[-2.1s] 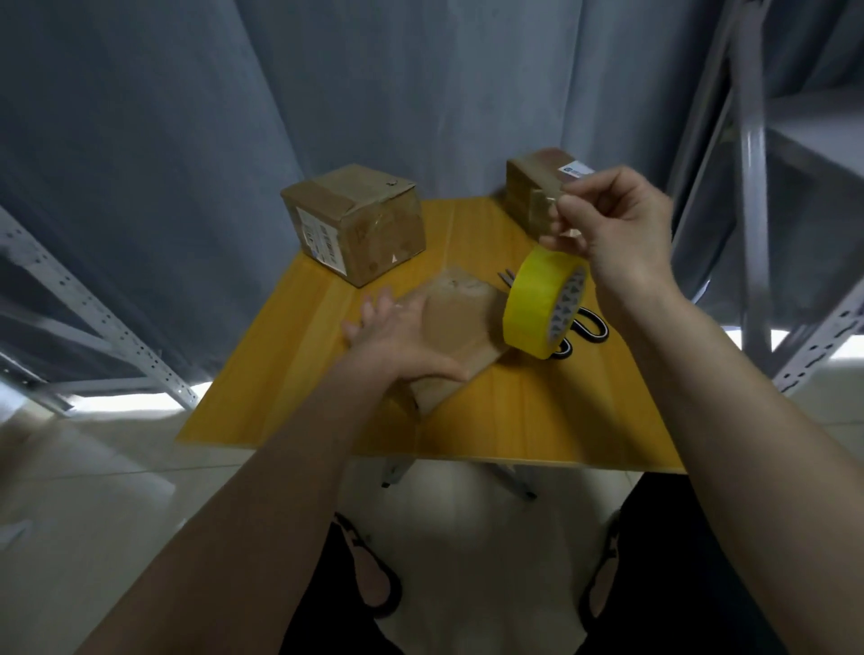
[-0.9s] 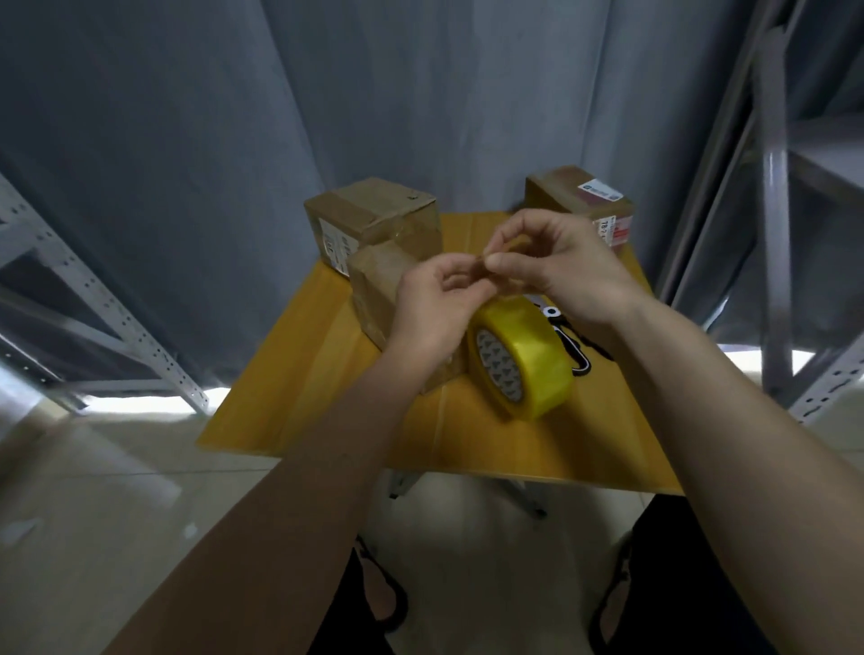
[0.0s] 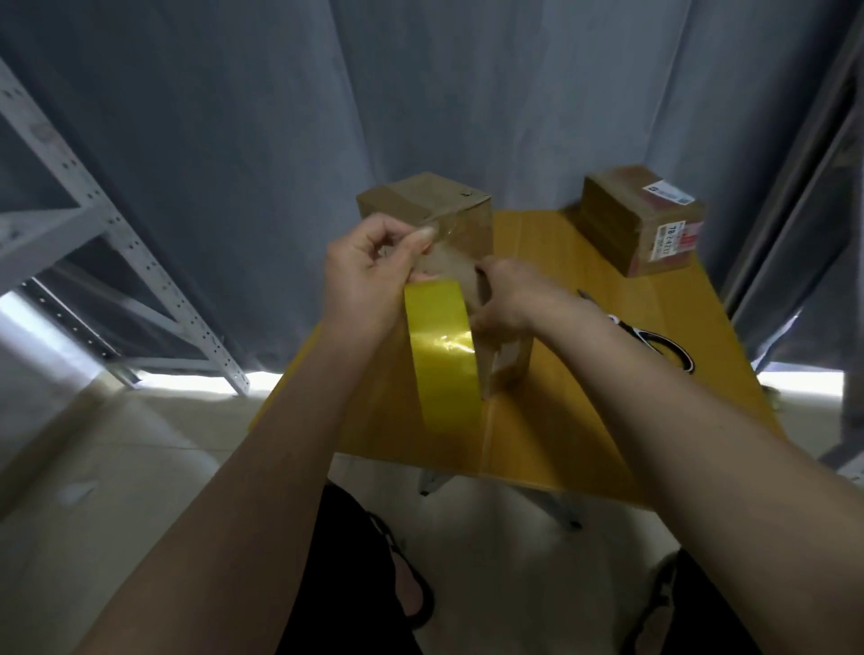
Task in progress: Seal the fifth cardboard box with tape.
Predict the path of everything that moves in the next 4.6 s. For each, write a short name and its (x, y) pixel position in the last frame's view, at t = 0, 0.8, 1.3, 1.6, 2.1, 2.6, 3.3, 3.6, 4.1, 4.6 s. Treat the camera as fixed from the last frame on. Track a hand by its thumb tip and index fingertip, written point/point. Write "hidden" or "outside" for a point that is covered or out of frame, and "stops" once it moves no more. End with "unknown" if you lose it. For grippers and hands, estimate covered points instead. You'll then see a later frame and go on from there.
small brown cardboard box: (483, 331) (483, 319) (483, 319) (483, 319) (483, 319) (485, 320) (483, 328) (488, 327) (494, 316) (494, 315)
yellow packing tape roll: (443, 355) (496, 208) (509, 213) (504, 206) (501, 223) (506, 226) (492, 226) (498, 226) (543, 223) (564, 220)
left hand: (423, 234)/(420, 249) (408, 242)/(421, 238) (356, 255)/(390, 262) (369, 260)/(393, 274) (385, 277)/(404, 283) (405, 297)/(416, 316) (497, 295)/(475, 244) (490, 313)/(455, 247) (489, 316)/(441, 239) (489, 317)/(444, 239)
right hand: (458, 325)/(469, 271) (488, 268)/(513, 220) (521, 219)/(543, 212) (521, 194)/(523, 206) (516, 210)/(519, 224) (518, 217)/(521, 226) (503, 236)/(533, 222) (519, 220)/(540, 214) (569, 208)/(596, 195) (562, 224)/(575, 230)

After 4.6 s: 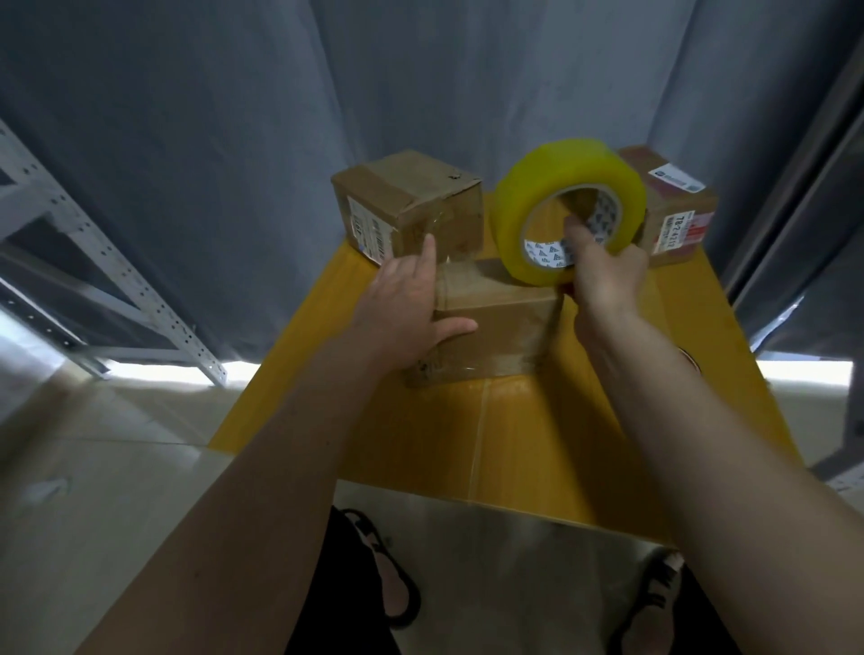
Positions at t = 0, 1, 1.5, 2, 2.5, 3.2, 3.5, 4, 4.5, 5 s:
small brown cardboard box: (486, 320) (488, 314) (469, 314) (474, 313) (499, 293) (458, 326) (430, 346) (438, 364) stops
yellow packing tape roll: (567, 212) (625, 246) (625, 259) (628, 264) (680, 211) (611, 256) (564, 285) (585, 292) (593, 284) (590, 296)
black-handled scissors: (689, 359) (689, 359) (689, 359) (689, 359) (689, 359) (689, 359) (689, 359) (689, 359) (689, 359) (651, 359)
left hand: (481, 322)/(429, 231) (479, 321)/(427, 232) (576, 338)/(554, 240) (524, 325)/(451, 237) (565, 296)/(513, 222) (543, 291)/(539, 200) (510, 293)/(518, 257) (540, 314)/(547, 282) (536, 314)/(551, 288) (544, 314)/(554, 291)
right hand: (565, 217)/(581, 224) (625, 239)/(634, 234) (623, 261)/(629, 259) (611, 266)/(617, 265) (636, 229)/(649, 210) (593, 271)/(605, 254) (557, 284)/(575, 274) (583, 278)/(596, 272) (587, 271)/(599, 259) (639, 377)/(661, 348)

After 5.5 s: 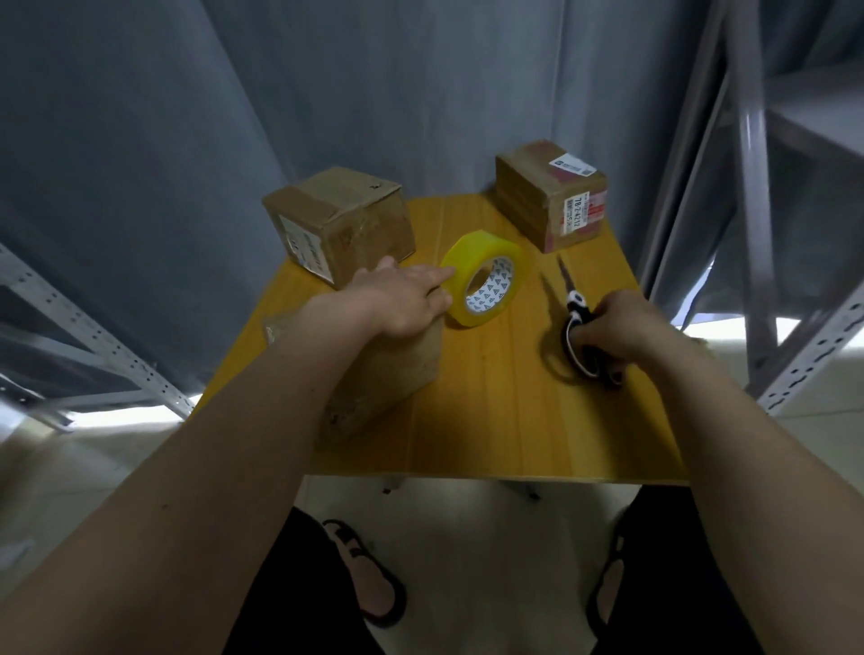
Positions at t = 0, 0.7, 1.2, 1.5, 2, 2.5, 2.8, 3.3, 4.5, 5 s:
small brown cardboard box: (367, 367) (371, 359) (370, 360) (368, 360) (368, 358) (365, 359) (362, 363) (361, 367) (352, 359) (361, 345)
yellow packing tape roll: (482, 278) (482, 278) (482, 278) (482, 278) (482, 278) (482, 278) (482, 278) (482, 278) (459, 290) (459, 290)
black-handled scissors: (582, 324) (515, 338) (528, 337) (491, 326) (486, 323) (480, 330) (500, 351) (512, 364) stops
left hand: (451, 291)/(452, 263) (426, 285)/(451, 238) (425, 286)/(448, 237) (423, 293)/(444, 238) (430, 280)/(451, 252) (433, 278)/(454, 256) (428, 280)/(451, 256) (427, 276)/(449, 254) (434, 281)/(446, 269) (472, 294)/(462, 255)
right hand: (568, 334)/(585, 329) (507, 324)/(490, 366) (536, 332)/(504, 373) (478, 308)/(471, 354) (472, 304)/(462, 348) (462, 312)/(455, 353) (474, 333)/(486, 382) (492, 341)/(510, 324) (449, 278)/(458, 271) (464, 250)/(468, 255)

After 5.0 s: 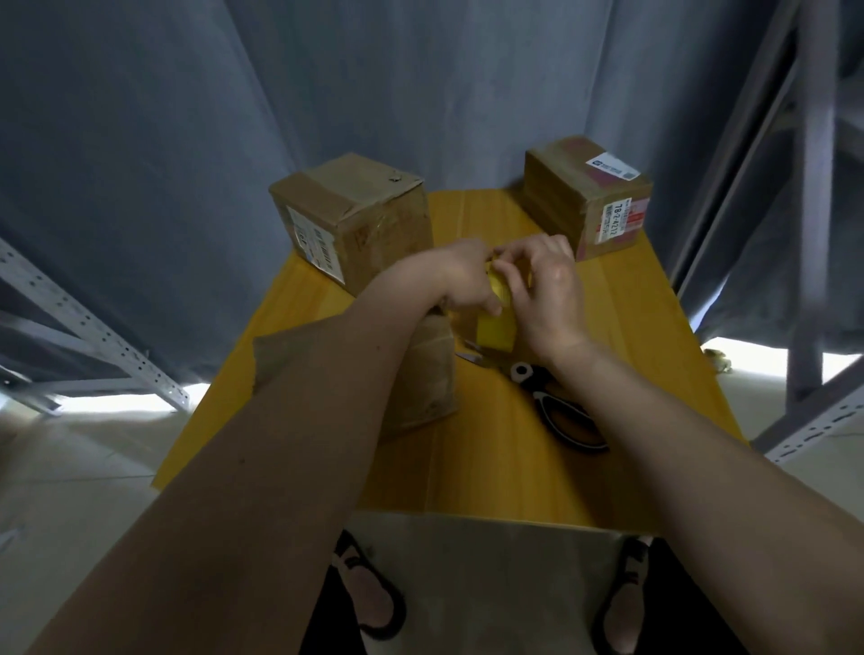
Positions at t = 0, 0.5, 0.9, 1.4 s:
small brown cardboard box: (385, 378) (385, 378) (385, 378) (352, 360)
yellow packing tape roll: (497, 311) (485, 317) (493, 289) (508, 286)
left hand: (506, 312)/(494, 265) (495, 286)/(501, 276) (479, 270)/(497, 252) (418, 338)/(417, 291)
right hand: (500, 261)/(504, 267) (527, 277)/(512, 270) (493, 316)/(516, 250) (505, 256)/(544, 219)

